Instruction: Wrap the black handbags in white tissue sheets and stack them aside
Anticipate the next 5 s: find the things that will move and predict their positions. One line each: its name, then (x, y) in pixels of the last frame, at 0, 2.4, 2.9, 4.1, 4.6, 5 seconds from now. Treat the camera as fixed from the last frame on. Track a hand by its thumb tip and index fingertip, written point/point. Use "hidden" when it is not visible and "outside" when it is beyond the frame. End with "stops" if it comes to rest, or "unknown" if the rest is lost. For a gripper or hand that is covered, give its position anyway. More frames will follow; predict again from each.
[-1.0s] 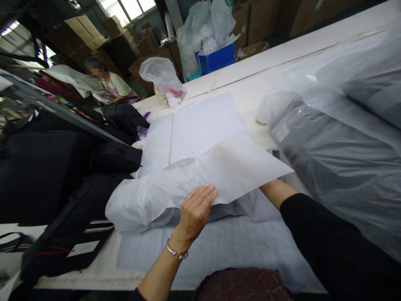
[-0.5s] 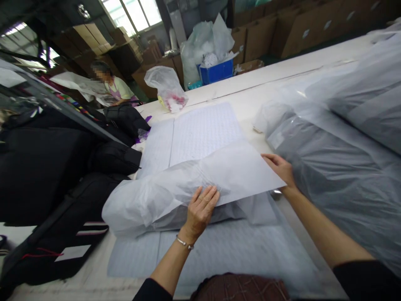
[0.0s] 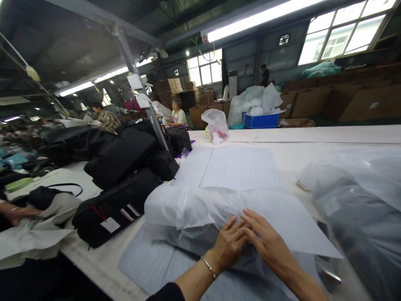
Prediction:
black handbag wrapped in white tissue: (226, 224) (220, 225) (213, 224) (211, 223) (208, 224) (215, 223)
left hand: (248, 240)/(254, 232) (248, 248)/(253, 239) (248, 246)/(253, 242) (248, 246)/(252, 242) (248, 253)/(253, 245) (222, 216)/(219, 200)

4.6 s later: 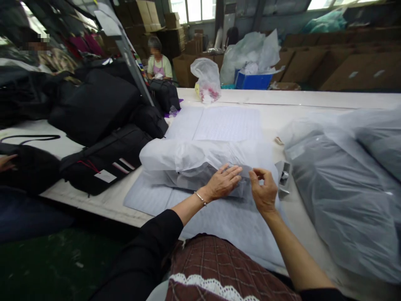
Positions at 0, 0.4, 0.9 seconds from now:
left hand: (235, 181)/(239, 176) (215, 160)/(212, 148) (210, 173)/(210, 162)
right hand: (250, 172)/(252, 171) (221, 162)/(223, 149) (222, 164)/(225, 151)

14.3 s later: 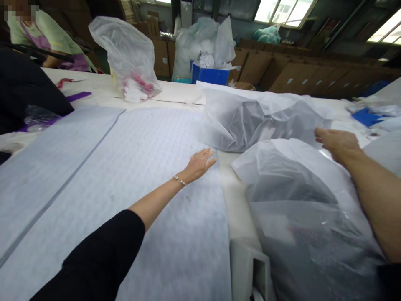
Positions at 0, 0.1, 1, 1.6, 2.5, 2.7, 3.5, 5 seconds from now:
black handbag wrapped in white tissue: hidden hidden (259, 125) (266, 125) (226, 138) stops
white tissue sheet: (147, 180) (147, 180) (147, 180) (147, 180) (147, 180) (147, 180) outside (96, 279)
left hand: (215, 159)/(215, 153) (197, 175)/(199, 165) (75, 288)/(78, 258) (76, 286)/(75, 258) (84, 284)/(84, 257) (81, 287)/(82, 258) outside outside

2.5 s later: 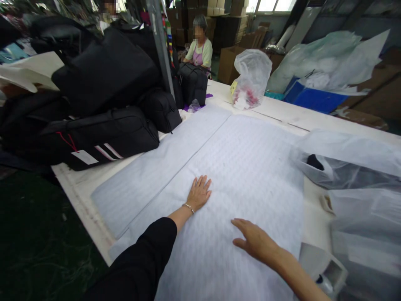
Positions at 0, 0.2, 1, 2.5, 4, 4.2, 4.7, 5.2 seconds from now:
white tissue sheet: (241, 188) (241, 188) (227, 200) (233, 193) (226, 191) (221, 189) (218, 188) (213, 189)
left hand: (210, 192)/(210, 181) (210, 192)/(211, 181) (165, 208)/(171, 200) (181, 199)/(185, 188) (160, 181)/(163, 174) (148, 188)/(152, 182) (148, 187)/(151, 188) (141, 193)/(143, 196)
right hand: (239, 241)/(232, 222) (204, 268)/(205, 238) (194, 265)/(199, 241) (177, 239)/(189, 229) (178, 234)/(176, 234) (183, 235)/(182, 235) (167, 230)/(170, 225) (152, 227)/(165, 214)

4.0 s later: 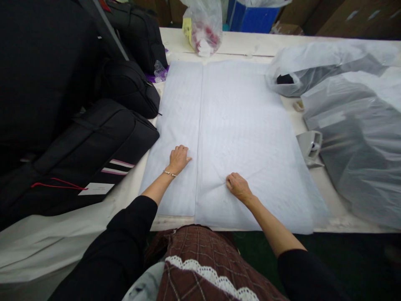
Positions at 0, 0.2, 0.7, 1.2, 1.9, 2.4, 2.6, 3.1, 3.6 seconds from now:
white tissue sheet: (244, 134) (240, 135) (240, 134) (237, 137) (234, 134) (234, 134) (235, 133) (233, 133) (232, 134)
left hand: (190, 159)/(188, 153) (184, 170)/(183, 165) (183, 170)/(185, 169) (187, 176)/(189, 177) (194, 182)/(198, 178) (167, 165)/(157, 157) (168, 161)/(161, 154) (171, 157)/(165, 149) (178, 165)/(174, 155)
right hand: (231, 181)/(229, 182) (235, 178)/(234, 179) (225, 183)/(223, 179) (210, 191)/(213, 177) (211, 188)/(212, 181) (209, 191)/(210, 192) (209, 191)/(210, 192) (211, 189)/(211, 190) (210, 188)/(211, 189)

